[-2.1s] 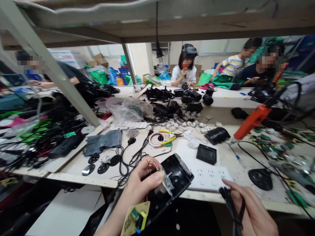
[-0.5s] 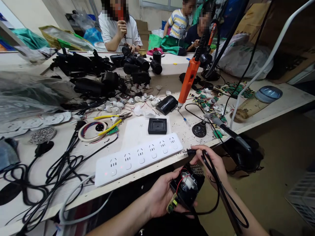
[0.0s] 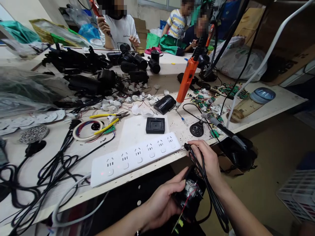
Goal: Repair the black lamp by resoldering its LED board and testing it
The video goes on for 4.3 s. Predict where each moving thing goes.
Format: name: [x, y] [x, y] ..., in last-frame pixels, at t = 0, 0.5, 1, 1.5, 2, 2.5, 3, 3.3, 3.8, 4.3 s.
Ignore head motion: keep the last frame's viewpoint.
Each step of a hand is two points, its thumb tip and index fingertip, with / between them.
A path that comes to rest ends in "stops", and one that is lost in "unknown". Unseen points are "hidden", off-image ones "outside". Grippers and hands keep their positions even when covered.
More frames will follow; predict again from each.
black lamp housing: [190, 193] [191, 188] [181, 178] [179, 177] [181, 178] [181, 183] stops
black power cord with plug: [202, 169] [202, 164] [187, 151] [185, 152] stops
small yellow and green circuit board: [179, 222] [178, 215] [180, 196] [178, 192] [182, 191] [181, 195] [181, 197] stops
left hand: [185, 183]/[189, 168] [184, 177]/[191, 168] [177, 168]/[183, 168] [175, 167]/[185, 171] [176, 169]/[185, 174] [176, 173]/[185, 179] [176, 174]/[185, 182] stops
right hand: [193, 146]/[188, 145] [193, 141]/[190, 140] [175, 133]/[172, 137] [171, 135]/[168, 140] [169, 137]/[169, 141] [171, 137]/[169, 140] stops

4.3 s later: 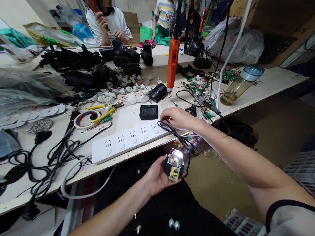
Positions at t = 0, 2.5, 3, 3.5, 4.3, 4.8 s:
black lamp housing: [174, 163] [117, 163] [102, 132] [103, 123] [109, 125] [112, 124]
black power cord with plug: [176, 134] hidden hidden [169, 129] [164, 129] [163, 130]
small yellow and green circuit board: [174, 174] [118, 200] [110, 152] [102, 143] [103, 143] [105, 141]
left hand: [168, 156]/[179, 161] [100, 161]/[116, 149] [92, 132]/[90, 133] [90, 120]/[101, 116] [99, 117]/[109, 119] [103, 117]/[112, 119]

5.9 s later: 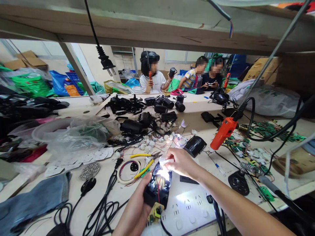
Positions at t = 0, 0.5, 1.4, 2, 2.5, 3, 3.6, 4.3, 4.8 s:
crumpled white tissue: [165, 163] [167, 169] [167, 167] [164, 169] [168, 172] [167, 173] [167, 174] [168, 168] [169, 165]
left hand: [154, 175]/[157, 170] [157, 175]/[156, 166] [155, 175]/[158, 170] [153, 175]/[158, 174] [154, 178]/[159, 174] [155, 178]/[159, 176] [156, 177]/[161, 175] stops
right hand: [167, 167]/[166, 162] [170, 169]/[171, 169] [177, 166]/[169, 170] [167, 167]/[164, 169] [175, 169]/[169, 169] [172, 173]/[172, 176] [178, 176]/[174, 178] [174, 168]/[175, 174] [172, 165]/[171, 167]

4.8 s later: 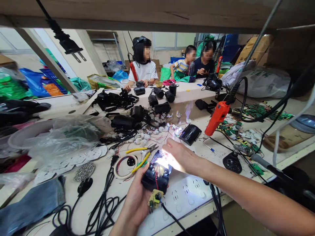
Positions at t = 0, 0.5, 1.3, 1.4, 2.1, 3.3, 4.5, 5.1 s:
black lamp housing: [157, 172] [143, 172] [151, 171] [151, 172] [156, 172] [149, 172] [156, 169] [154, 168]
black power cord with plug: [216, 196] [216, 196] [215, 194] [216, 194] [220, 186] [214, 171] stops
small yellow and green circuit board: [156, 199] [148, 196] [155, 197] [156, 197] [156, 200] [168, 177] [170, 181] [160, 181]
crumpled white tissue: [166, 156] [171, 142] [176, 133] stops
left hand: [151, 167]/[158, 167] [136, 172]/[145, 165] [142, 171]/[149, 165] [143, 171]/[149, 165] [148, 170]/[153, 162] [141, 170]/[144, 165] [150, 169]/[145, 157] [145, 170]/[142, 159]
right hand: [168, 156]/[166, 158] [168, 146]/[163, 141] [220, 181]/[207, 179] [220, 181]/[208, 179] [222, 174]/[215, 175] [176, 170]/[170, 172] [170, 166]/[176, 175] [168, 173]/[164, 180]

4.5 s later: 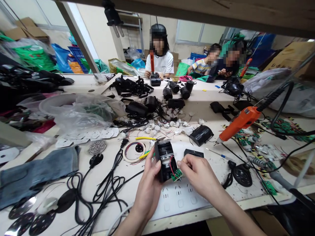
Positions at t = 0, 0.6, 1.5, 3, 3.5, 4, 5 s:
black lamp housing: [165, 161] [163, 159] [164, 161] [160, 160] [170, 159] [172, 157] [173, 159]
black power cord with plug: [229, 178] [229, 178] [229, 178] [227, 177] [230, 176] [236, 175] [229, 172]
small yellow and green circuit board: [177, 175] [168, 173] [167, 174] hidden hidden hidden hidden
left hand: [160, 159]/[155, 146] [154, 159]/[152, 148] [156, 159]/[153, 148] [163, 173]/[151, 151] [175, 172]/[160, 150] [178, 167]/[161, 146] [178, 167]/[160, 147]
right hand: [180, 161]/[185, 171] [177, 167]/[172, 172] [174, 168]/[170, 174] [183, 173]/[183, 177] [193, 174]/[182, 173] [200, 173]/[193, 177] [191, 173]/[185, 172]

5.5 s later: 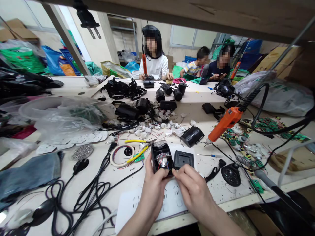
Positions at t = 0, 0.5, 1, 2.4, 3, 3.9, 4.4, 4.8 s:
black lamp housing: [162, 159] [166, 158] [168, 157] [174, 161] [175, 161] [172, 161] stops
left hand: [168, 169]/[155, 150] [172, 169]/[164, 152] [176, 172]/[167, 154] [179, 187]/[175, 159] [180, 188]/[176, 157] [178, 187]/[174, 160] [178, 190]/[174, 158] [177, 190]/[173, 158]
right hand: [181, 176]/[170, 176] [183, 178]/[177, 183] [185, 184]/[174, 183] [182, 175]/[172, 178] [175, 165]/[172, 173] [177, 169]/[165, 160] [172, 170]/[166, 172] [174, 179]/[165, 171]

